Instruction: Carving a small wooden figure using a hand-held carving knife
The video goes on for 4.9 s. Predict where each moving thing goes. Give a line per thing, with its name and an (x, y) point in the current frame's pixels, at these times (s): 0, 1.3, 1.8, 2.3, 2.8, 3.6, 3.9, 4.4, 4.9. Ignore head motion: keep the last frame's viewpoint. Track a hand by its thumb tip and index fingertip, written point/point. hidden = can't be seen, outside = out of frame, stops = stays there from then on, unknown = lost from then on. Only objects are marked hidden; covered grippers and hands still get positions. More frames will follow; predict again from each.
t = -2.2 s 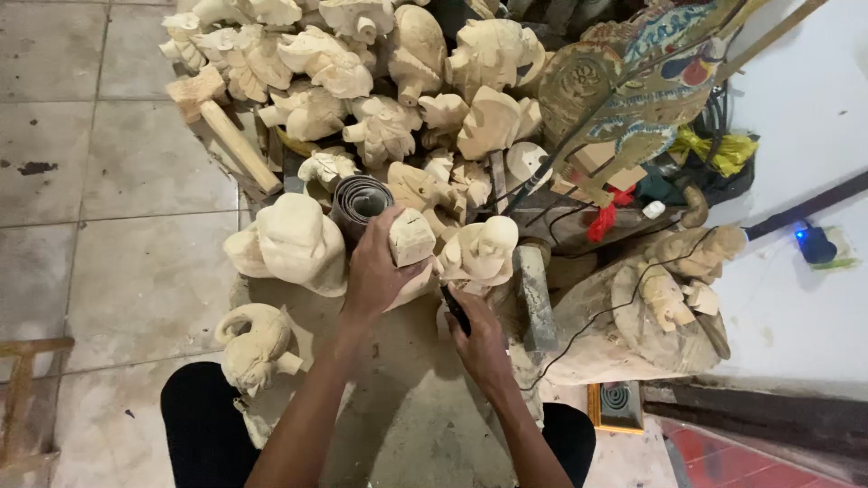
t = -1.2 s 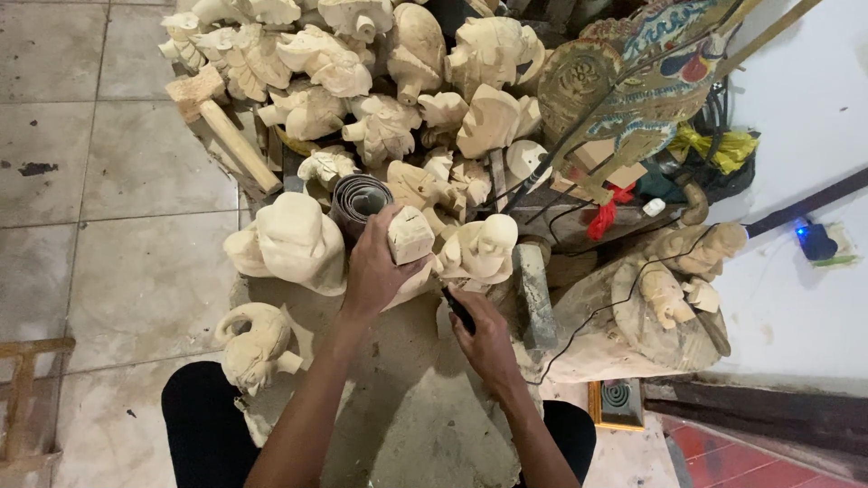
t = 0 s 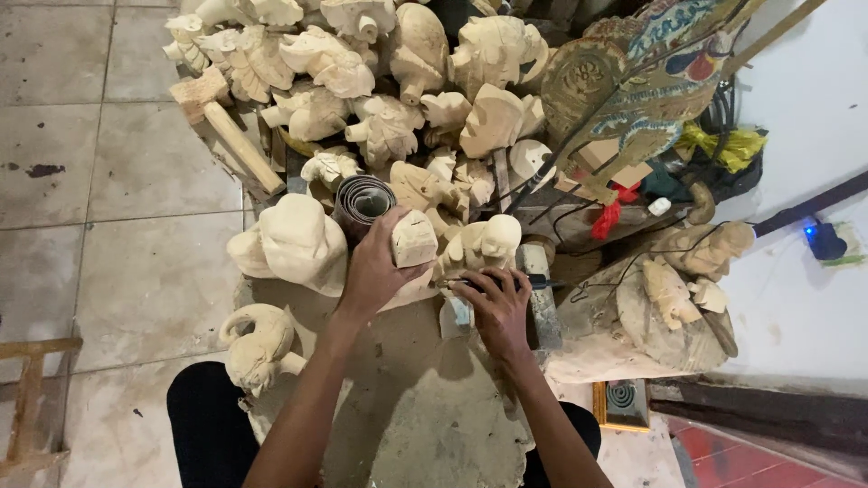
tall pale wooden carving with blocky end: (414, 248) (431, 244) stops
black corded carving tool: (496, 282) (501, 278) (504, 274) (504, 273) (500, 284) (503, 295) (504, 295) (502, 296) (493, 302)
left hand: (437, 261)/(406, 202) (449, 260)/(446, 194) (449, 260)/(446, 191) (445, 258)/(445, 191) (448, 258)/(445, 189) (448, 256)/(442, 190) (448, 253)/(443, 189) (450, 256)/(443, 190) (455, 246)/(445, 199)

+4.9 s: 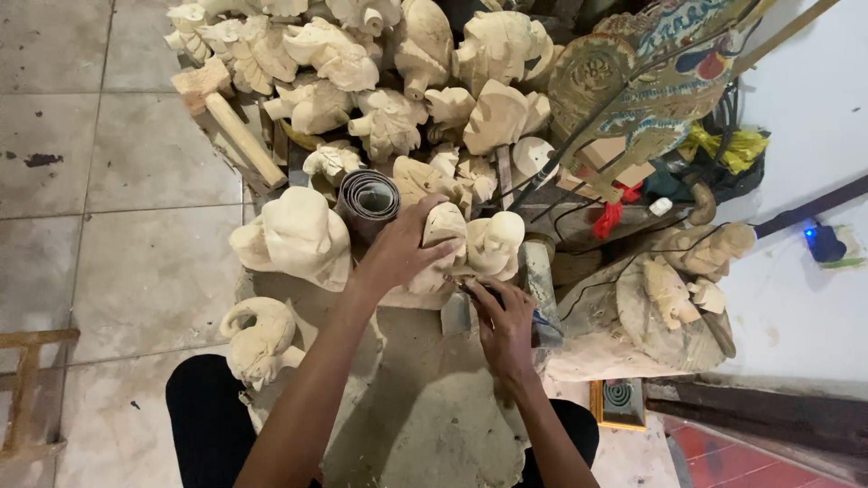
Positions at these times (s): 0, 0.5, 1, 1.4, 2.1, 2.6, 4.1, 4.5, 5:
tall pale wooden carving with blocky end: (438, 244) (436, 260) (432, 274) (417, 274) (425, 274) (431, 284) (417, 246) (418, 237) (421, 235)
black corded carving tool: (496, 300) (491, 294) (477, 304) (483, 312) (491, 296) (489, 297) (475, 313) (471, 306) (470, 301)
left hand: (461, 243)/(451, 196) (454, 285)/(442, 219) (455, 297)/(436, 240) (437, 299)/(418, 238) (455, 287)/(425, 230) (444, 296)/(429, 240) (445, 236)/(406, 204) (436, 223)/(407, 200) (440, 217)/(410, 197)
right hand: (478, 299)/(470, 280) (492, 296)/(491, 275) (478, 302)/(473, 280) (480, 311)/(476, 288) (487, 297)/(488, 275) (491, 299)/(491, 276) (479, 313)/(475, 290) (475, 305)/(473, 282) (474, 302)/(471, 275)

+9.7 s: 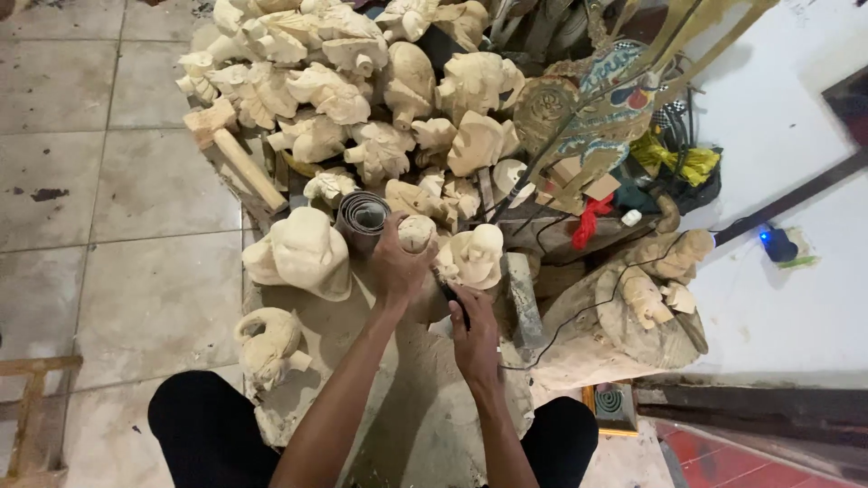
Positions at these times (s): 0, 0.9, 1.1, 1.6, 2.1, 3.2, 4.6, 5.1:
tall pale wooden carving with blocky end: (418, 247) (415, 246) (415, 246) (414, 247) (416, 245) (415, 259) (418, 264) (422, 265)
right hand: (455, 300)/(451, 279) (459, 297)/(454, 276) (457, 298)/(451, 278) (458, 299)/(453, 278) (459, 299)/(454, 278) (461, 288)/(462, 264) (458, 300)/(456, 279) (459, 295)/(457, 275)

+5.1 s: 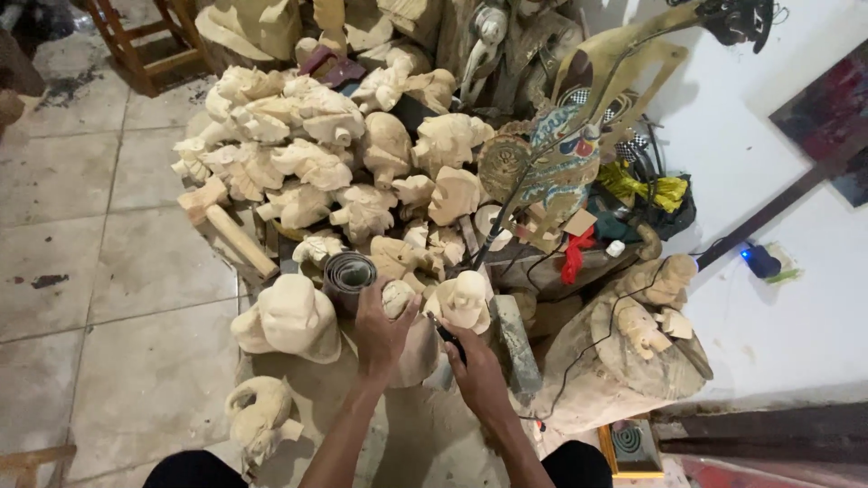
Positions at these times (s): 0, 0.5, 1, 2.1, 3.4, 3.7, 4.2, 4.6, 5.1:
right hand: (445, 344)/(442, 324) (448, 346)/(444, 327) (446, 347)/(442, 329) (435, 353)/(431, 332) (439, 344)/(438, 328) (440, 348)/(437, 331) (440, 347)/(437, 331) (436, 354)/(434, 336) (435, 354)/(432, 338)

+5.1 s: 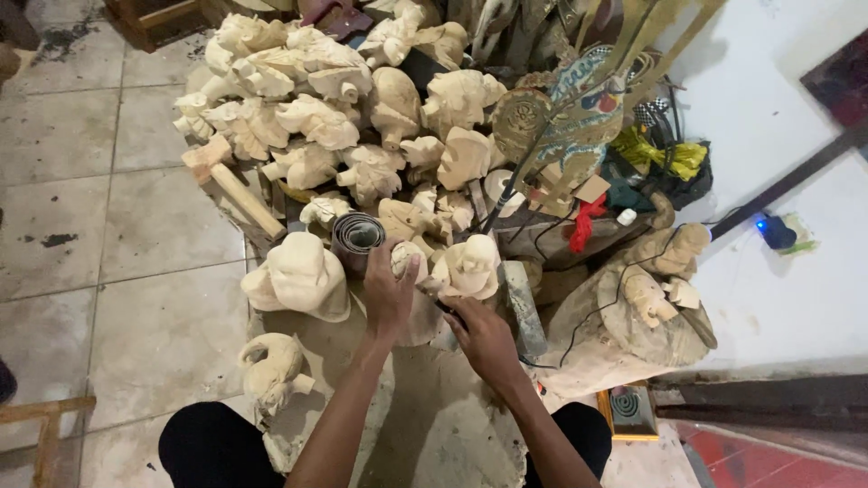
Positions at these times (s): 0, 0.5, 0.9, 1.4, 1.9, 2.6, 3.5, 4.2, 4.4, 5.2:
left hand: (416, 254)/(400, 241) (417, 257)/(400, 241) (416, 254)/(400, 241) (417, 256)/(401, 241) (411, 251)/(398, 236) (416, 256)/(399, 240) (418, 257)/(400, 241) (420, 265)/(405, 241) (432, 281)/(412, 256) (429, 288)/(413, 259)
right hand: (443, 314)/(440, 299) (448, 307)/(445, 291) (452, 306)/(450, 290) (456, 304)/(452, 285) (450, 308)/(447, 291) (453, 304)/(451, 286) (453, 304)/(449, 287) (454, 302)/(453, 281) (449, 305)/(447, 284) (448, 313)/(445, 298)

